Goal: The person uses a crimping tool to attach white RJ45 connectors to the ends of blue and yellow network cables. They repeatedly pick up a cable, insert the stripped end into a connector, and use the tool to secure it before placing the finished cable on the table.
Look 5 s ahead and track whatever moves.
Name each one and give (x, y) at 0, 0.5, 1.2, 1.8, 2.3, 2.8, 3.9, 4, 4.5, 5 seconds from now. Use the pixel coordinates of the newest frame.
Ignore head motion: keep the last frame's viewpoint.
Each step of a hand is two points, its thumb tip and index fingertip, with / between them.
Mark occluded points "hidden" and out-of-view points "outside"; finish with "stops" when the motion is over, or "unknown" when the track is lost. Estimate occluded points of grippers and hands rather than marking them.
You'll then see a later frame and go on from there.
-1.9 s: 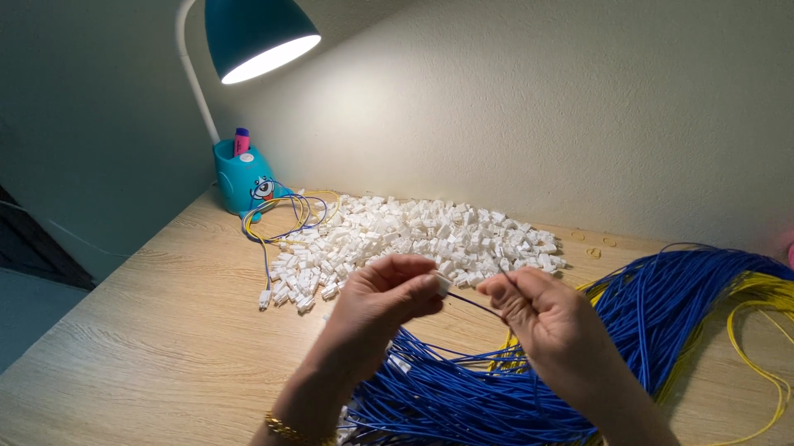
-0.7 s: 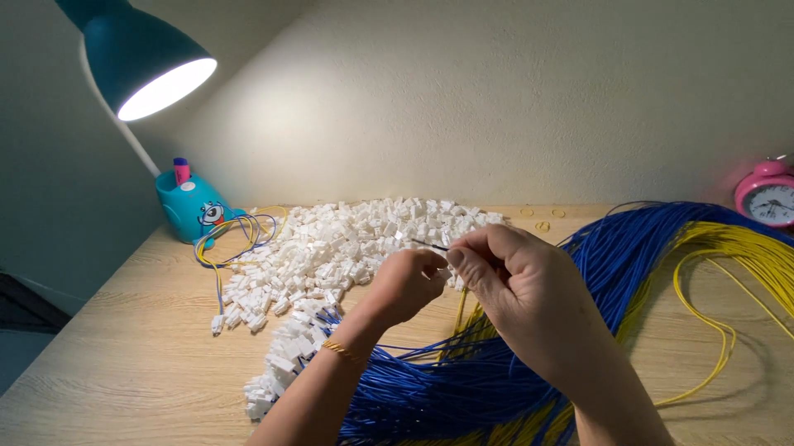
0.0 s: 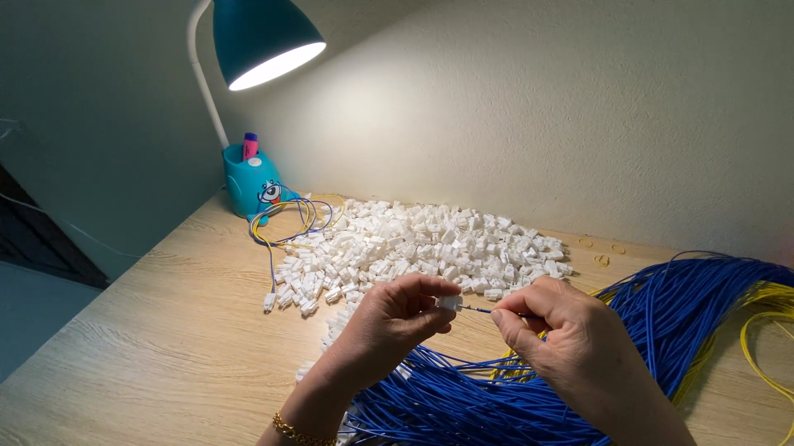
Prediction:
left hand: (454, 314)/(461, 295) (451, 319)/(461, 298) (457, 316)/(462, 303) (457, 319)/(462, 304) (463, 318)/(466, 302) (461, 320)/(464, 302) (467, 327)/(467, 306) (466, 325)/(466, 305) (459, 318)/(468, 297) (461, 316)/(468, 302)
right hand: (501, 319)/(500, 334) (492, 322)/(494, 330) (488, 324)/(486, 330) (486, 323)/(485, 326) (492, 319)/(490, 325) (482, 323)/(482, 324) (485, 324)/(488, 327) (483, 325)/(486, 330) (489, 321)/(489, 320) (485, 325)/(484, 324)

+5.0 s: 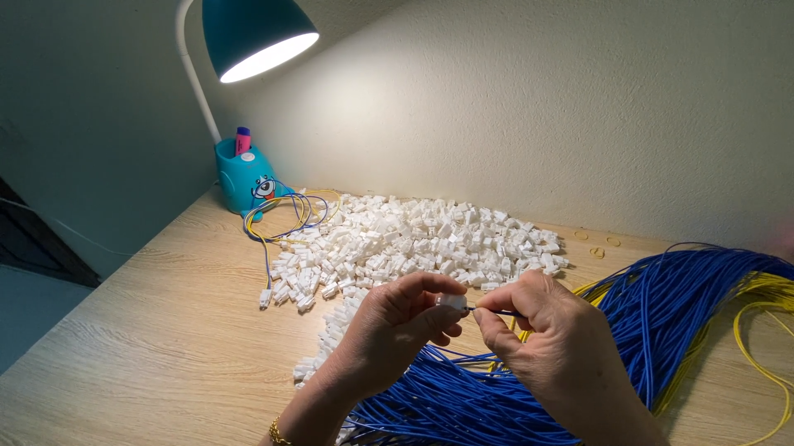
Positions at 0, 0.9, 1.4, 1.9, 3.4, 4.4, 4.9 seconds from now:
white plastic connector: (452, 302) (452, 305) (453, 304) (455, 301) (456, 298) (429, 292) (425, 288)
blue wire with metal terminal: (480, 310) (480, 312) (479, 313) (484, 306) (485, 303) (473, 310) (462, 301)
left hand: (459, 310)/(466, 296) (461, 318)/(464, 303) (458, 314)/(465, 300) (456, 305)/(467, 295) (455, 300)/(467, 290) (451, 296)/(447, 289) (445, 288)/(442, 281)
right hand: (483, 318)/(482, 317) (483, 320)/(483, 323) (481, 320)/(480, 321) (482, 315)/(480, 312) (481, 311)/(479, 307) (466, 320)/(465, 302) (467, 311)/(469, 316)

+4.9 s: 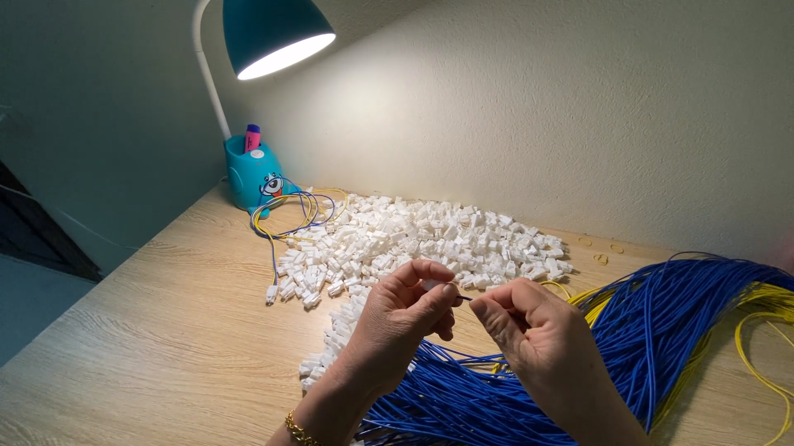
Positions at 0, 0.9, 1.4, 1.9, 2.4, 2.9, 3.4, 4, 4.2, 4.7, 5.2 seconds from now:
white plastic connector: (434, 286) (468, 296) (459, 290) (453, 284) (460, 287) (461, 290) stops
blue wire with metal terminal: (470, 300) (502, 296) (501, 296) (514, 295) (511, 295) (508, 298) (506, 301) (508, 304) (506, 305) (510, 309) (503, 312)
left hand: (454, 287)/(451, 280) (456, 292)/(479, 275) (455, 291)/(469, 284) (446, 287)/(461, 279) (448, 290)/(463, 280) (454, 294)/(468, 282) (455, 294)/(470, 283) stops
right hand: (476, 309)/(477, 315) (483, 307)/(483, 300) (483, 303)/(485, 304) (495, 303)/(495, 308) (495, 302)/(495, 301) (491, 304)/(494, 302) (485, 306)/(490, 304) (488, 308)/(489, 304) (484, 311)/(487, 308) (489, 312)/(491, 306) (480, 318)/(485, 310)

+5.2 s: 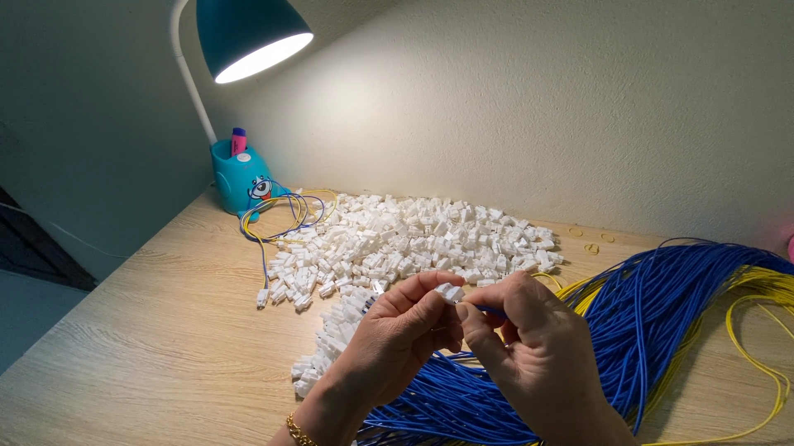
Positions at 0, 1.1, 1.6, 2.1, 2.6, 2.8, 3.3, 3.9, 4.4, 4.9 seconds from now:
white plastic connector: (449, 294) (450, 299) (450, 299) (450, 299) (449, 299) (449, 300) (450, 298) (422, 305) (430, 310) (433, 319)
blue wire with metal terminal: (489, 308) (491, 310) (494, 317) (491, 310) (490, 310) (493, 313) (491, 311) (502, 324) (477, 335) (477, 345)
left hand: (439, 295)/(460, 284) (438, 303)/(460, 288) (438, 303)/(460, 288) (438, 301)/(460, 288) (439, 301)/(460, 288) (436, 300)/(458, 287) (439, 300)/(461, 288) (419, 303)/(434, 299) (421, 309)/(440, 302) (428, 317)/(443, 312)
right hand: (466, 315)/(471, 307) (470, 317)/(473, 308) (479, 322)/(483, 313) (470, 318)/(474, 309) (469, 316)/(475, 308) (472, 317)/(476, 312) (468, 317)/(473, 309) (504, 334)/(505, 333) (469, 341)/(475, 333) (464, 347)/(466, 341)

